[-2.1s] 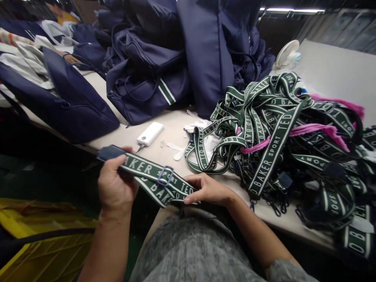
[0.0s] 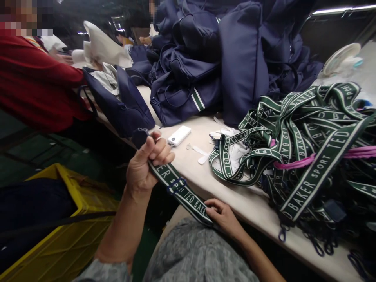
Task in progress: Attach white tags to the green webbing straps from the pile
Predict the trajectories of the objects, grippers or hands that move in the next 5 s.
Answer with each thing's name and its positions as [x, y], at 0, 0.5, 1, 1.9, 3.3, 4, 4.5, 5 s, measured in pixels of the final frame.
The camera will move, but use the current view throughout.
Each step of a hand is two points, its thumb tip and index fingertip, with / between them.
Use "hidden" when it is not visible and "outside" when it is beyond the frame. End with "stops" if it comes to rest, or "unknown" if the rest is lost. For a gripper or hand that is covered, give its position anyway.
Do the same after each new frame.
green lettered webbing strap: [181, 190] [196, 173] [197, 183] [191, 174] [192, 189] [189, 183] [200, 167] [174, 184]
left hand: [150, 133]/[157, 137] [207, 128]/[217, 136] [180, 128]/[182, 125] [163, 147]/[162, 148] [187, 169]/[183, 162] [183, 165]/[179, 158] [205, 176]/[207, 172] [179, 178]/[181, 178]
right hand: [205, 211]/[204, 209] [192, 207]/[188, 197] [190, 175]/[188, 174] [195, 177]/[205, 186] [195, 189]/[199, 193] [198, 186]/[195, 197] [211, 177]/[202, 172] [198, 163]/[196, 164]

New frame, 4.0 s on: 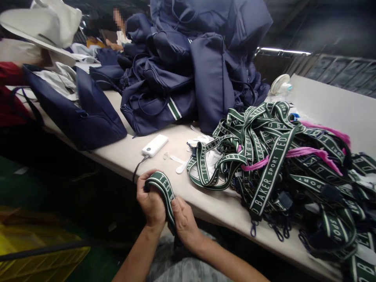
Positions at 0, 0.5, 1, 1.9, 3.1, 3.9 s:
green lettered webbing strap: [165, 196] [177, 177] [149, 199] [151, 202] [183, 216] [176, 251]
white plastic tag: hidden hidden hidden [195, 144] [186, 207] [184, 230]
left hand: [158, 177]/[154, 170] [182, 186]/[185, 182] [155, 192]/[157, 191] [155, 205]/[158, 202] [187, 210]/[189, 211] [188, 238]/[189, 240]
right hand: [175, 197]/[172, 210] [188, 186]/[179, 182] [176, 172]/[173, 174] [200, 140]/[201, 144] [194, 208]/[195, 209] [187, 236]/[182, 239]

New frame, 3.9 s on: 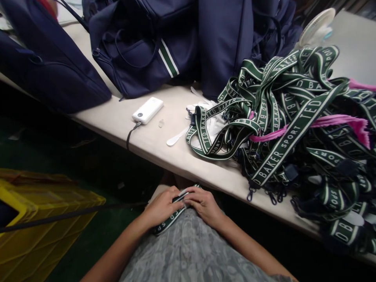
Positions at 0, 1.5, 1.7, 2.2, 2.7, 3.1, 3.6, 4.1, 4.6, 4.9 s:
green lettered webbing strap: [175, 213] [176, 210] [177, 211] [175, 212] [175, 213] [174, 213] [175, 214] [176, 214] [180, 208] [182, 205]
left hand: [186, 203]/[187, 203] [178, 188]/[181, 193] [178, 190]/[182, 193] [180, 189]/[180, 189] [180, 192]/[181, 197] [183, 192]/[183, 193] [179, 193]/[180, 195] stops
right hand: [185, 202]/[181, 204] [178, 191]/[181, 191] [181, 192]/[181, 193] [184, 192]/[187, 195] [186, 194]/[185, 195] [185, 194]/[184, 196] [184, 194]/[179, 196] [186, 198]/[181, 201] [187, 193]/[191, 207] [182, 190]/[185, 203]

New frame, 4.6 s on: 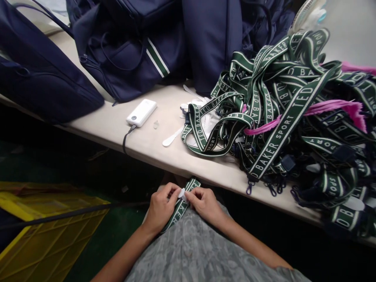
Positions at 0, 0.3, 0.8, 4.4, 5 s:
green lettered webbing strap: [284, 128] [284, 128] [284, 128] hidden [255, 174]
left hand: [180, 190]/[180, 194] [178, 192]/[179, 195] [173, 186]/[174, 190] unknown

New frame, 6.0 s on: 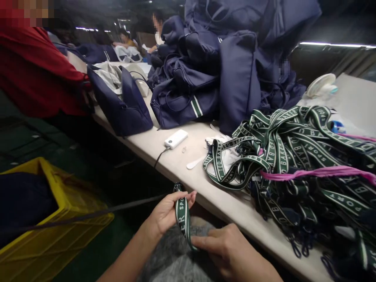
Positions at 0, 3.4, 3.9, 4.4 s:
green lettered webbing strap: [184, 219] [196, 188] [196, 188] [196, 191]
left hand: [187, 192]/[190, 189] [209, 199]/[211, 192] [204, 172]/[208, 171] [174, 147]/[182, 144]
right hand: [211, 256]/[190, 245] [192, 163]/[188, 159] [194, 212]/[190, 197] [209, 197]/[199, 200]

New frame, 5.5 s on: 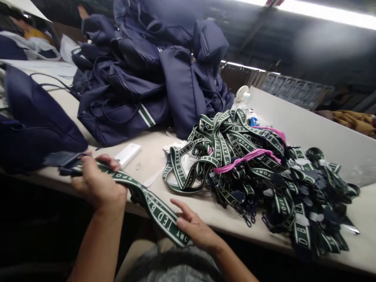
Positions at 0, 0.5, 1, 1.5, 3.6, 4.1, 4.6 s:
green lettered webbing strap: [136, 192] [150, 190] [162, 188] [152, 201] hidden [172, 199] [166, 203]

